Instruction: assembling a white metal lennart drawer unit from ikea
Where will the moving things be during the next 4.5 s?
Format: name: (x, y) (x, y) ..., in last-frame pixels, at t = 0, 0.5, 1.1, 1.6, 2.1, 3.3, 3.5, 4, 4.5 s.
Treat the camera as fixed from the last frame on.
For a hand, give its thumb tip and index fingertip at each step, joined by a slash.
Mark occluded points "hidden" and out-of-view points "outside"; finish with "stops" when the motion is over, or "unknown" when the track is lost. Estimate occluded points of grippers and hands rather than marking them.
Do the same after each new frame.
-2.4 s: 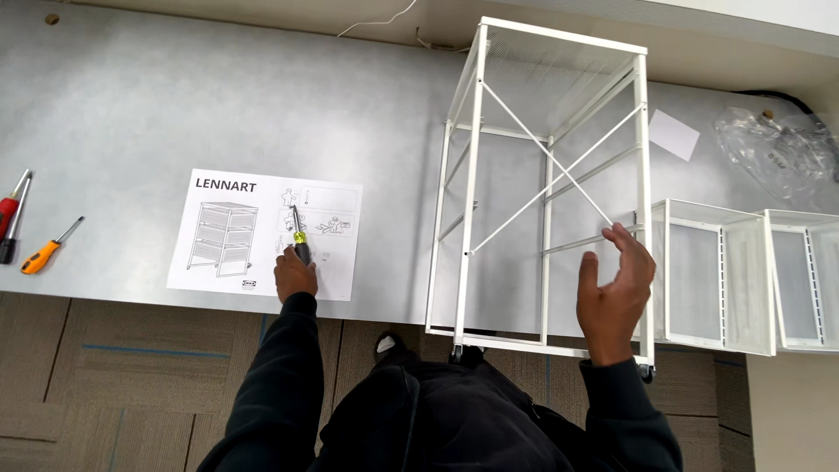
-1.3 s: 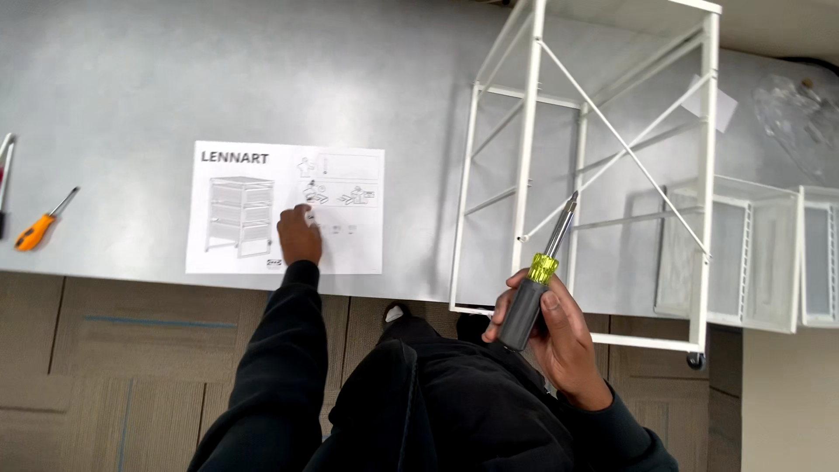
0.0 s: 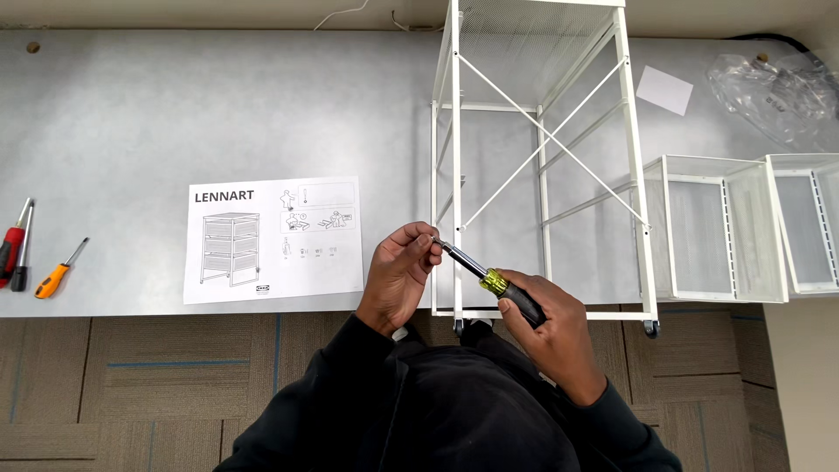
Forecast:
black and yellow-green screwdriver: (496, 283) (513, 274) (531, 268) (549, 228) (521, 216) (494, 209) (490, 201) (483, 200) (483, 200)
small metal screw: (437, 241) (449, 235) (457, 238) (471, 220) (463, 222) stops
left hand: (428, 238)/(431, 231) (444, 235)/(446, 230) (457, 238)/(457, 231) (469, 226)/(474, 217) (467, 229)/(467, 223) (448, 220)/(459, 215) (439, 215)/(456, 214) (450, 222)/(460, 213) (454, 220)/(460, 212)
right hand: (503, 300)/(496, 275) (521, 292)/(517, 264) (538, 277)/(535, 253) (559, 234)/(577, 199) (516, 215)/(525, 173) (481, 209)/(472, 171) (479, 202)/(473, 164) (468, 200)/(465, 162) (464, 200)/(461, 166)

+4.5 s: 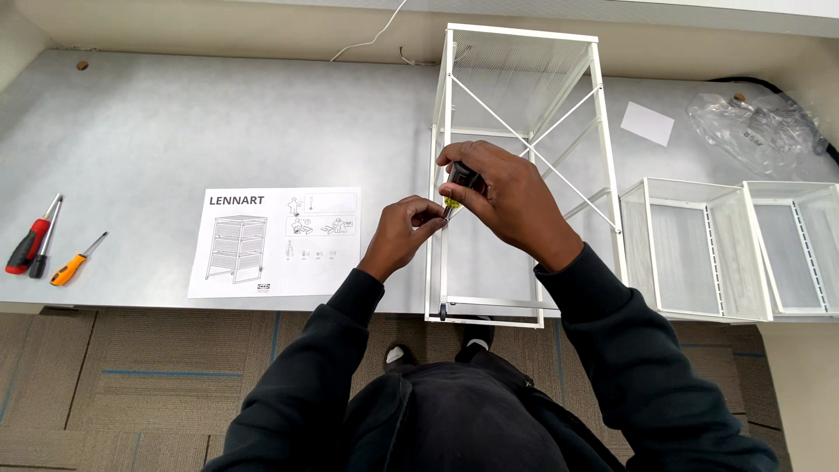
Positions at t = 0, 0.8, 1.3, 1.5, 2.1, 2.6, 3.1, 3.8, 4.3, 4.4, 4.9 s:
black and yellow-green screwdriver: (458, 189) (468, 173) (455, 183) (463, 175) (466, 175) (481, 171) (493, 187) (592, 318) (603, 329) (606, 319) (639, 297)
left hand: (440, 221)/(446, 214) (462, 190)/(462, 167) (449, 179)/(462, 163) (452, 178)/(462, 160) (461, 180)/(471, 160) (466, 187)/(477, 169) (387, 219)/(383, 209) (277, 279)/(272, 273) (275, 271)/(264, 276) (275, 274)/(268, 281) (291, 281)/(293, 282)
right hand: (441, 188)/(439, 159) (439, 174)/(446, 146) (439, 166)/(439, 135) (441, 164)/(444, 139) (454, 167)/(454, 142) (453, 170)/(459, 153) (521, 171)/(531, 147) (657, 318)/(654, 310) (672, 334)/(669, 324) (673, 322)/(667, 313) (712, 289)/(702, 282)

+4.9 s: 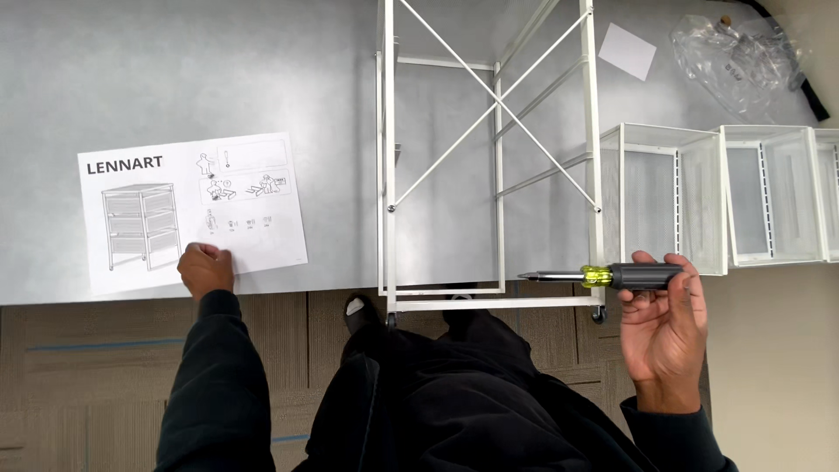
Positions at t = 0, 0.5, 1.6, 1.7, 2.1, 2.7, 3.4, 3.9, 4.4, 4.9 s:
black and yellow-green screwdriver: (602, 277) (661, 249) (726, 199) (721, 191) (683, 172) (705, 219) (688, 223) (715, 226) (760, 218) (724, 236)
LENNART instruction sheet: (191, 211) (191, 211) (191, 211) (191, 211) (191, 211) (191, 211) (191, 211) (191, 211) (205, 218) (248, 212)
small metal screw: hidden hidden (609, 225) (608, 217) (570, 190) (408, 231) (289, 260) (288, 253) (292, 241) (298, 222)
left hand: (214, 252)/(217, 253) (466, 274)/(472, 276) (619, 231)/(618, 218) (618, 224)/(617, 207) (580, 194)/(586, 171) (365, 332)/(379, 330) (288, 276)/(271, 270) (288, 258)/(290, 249) (281, 259)/(286, 251) (292, 214)/(291, 210)
right hand: (680, 274)/(670, 261) (770, 248)/(749, 229) (834, 190)/(791, 168) (825, 176)/(781, 154) (774, 160)/(744, 139) (790, 205)/(771, 194) (770, 215)/(749, 201) (792, 235)/(776, 219) (817, 247)/(809, 237) (793, 249)/(794, 239)

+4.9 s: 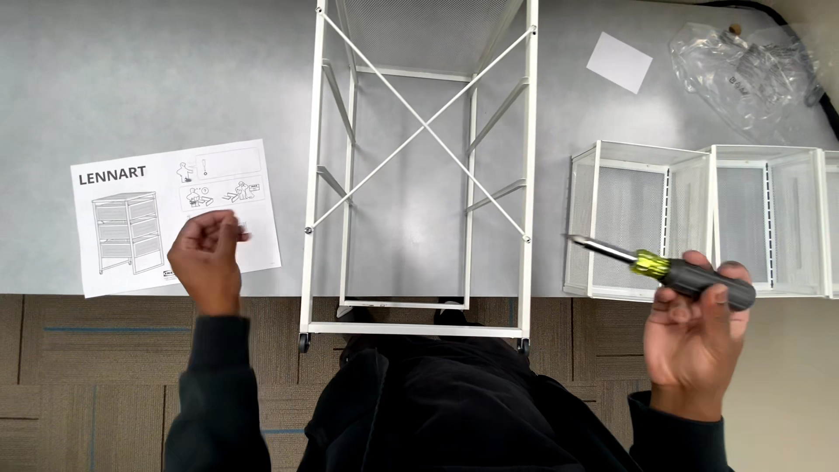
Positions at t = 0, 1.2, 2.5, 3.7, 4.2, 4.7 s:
black and yellow-green screwdriver: (657, 267) (628, 234) (603, 224) (585, 213) stops
small metal screw: (241, 229) (522, 224) stops
left hand: (237, 222)/(235, 217) (518, 231)/(517, 219) (527, 234)/(526, 231) stops
right hand: (720, 288)/(729, 276) (696, 242)/(699, 220) (592, 223)/(600, 190) (568, 216)/(572, 180) (562, 227)/(566, 189) (563, 222)/(567, 184)

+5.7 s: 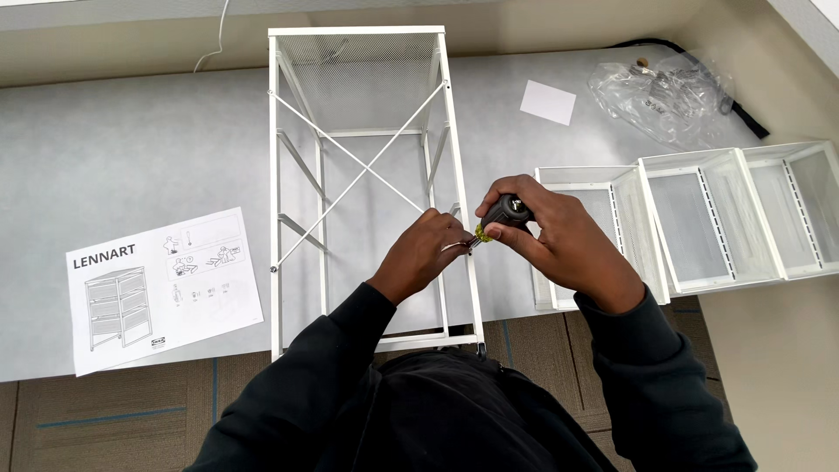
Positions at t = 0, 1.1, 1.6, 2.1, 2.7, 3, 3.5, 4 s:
black and yellow-green screwdriver: (494, 222) (492, 229) (494, 231) (509, 229) (506, 227) (508, 229) (519, 222) (501, 239)
small metal screw: (468, 249) (470, 252) (470, 250) (465, 262) (453, 293) (454, 302) (380, 301) (306, 300)
left hand: (469, 250)/(469, 246) (469, 256)/(471, 253) (463, 250)/(471, 252) (503, 250)/(504, 212) (495, 212)/(521, 205) (500, 214)/(523, 209) (504, 226)/(517, 201) (270, 284)/(271, 269)
right hand: (482, 225)/(483, 196) (477, 237)/(476, 208) (473, 242)/(477, 209) (488, 208)/(522, 207) (508, 218)/(509, 179) (514, 218)/(513, 187) (504, 212)/(516, 179) (502, 226)/(515, 198)

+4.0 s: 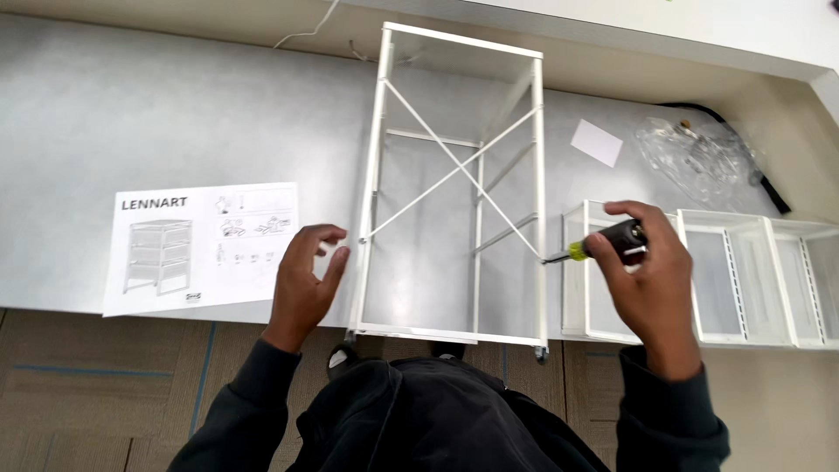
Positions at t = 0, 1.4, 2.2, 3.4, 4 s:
black and yellow-green screwdriver: (587, 248) (567, 306) (585, 159) (467, 247) (433, 296)
white metal drawer unit frame: (456, 184) (465, 187) (448, 165) (428, 147) (428, 147)
left hand: (353, 251)/(353, 238) (420, 216)/(412, 214) (471, 274)/(457, 234) (228, 274)/(237, 269) (243, 236)/(247, 232)
right hand: (592, 236)/(609, 212) (632, 299)/(618, 292) (633, 127)/(620, 130) (508, 224)/(483, 223) (477, 288)/(448, 285)

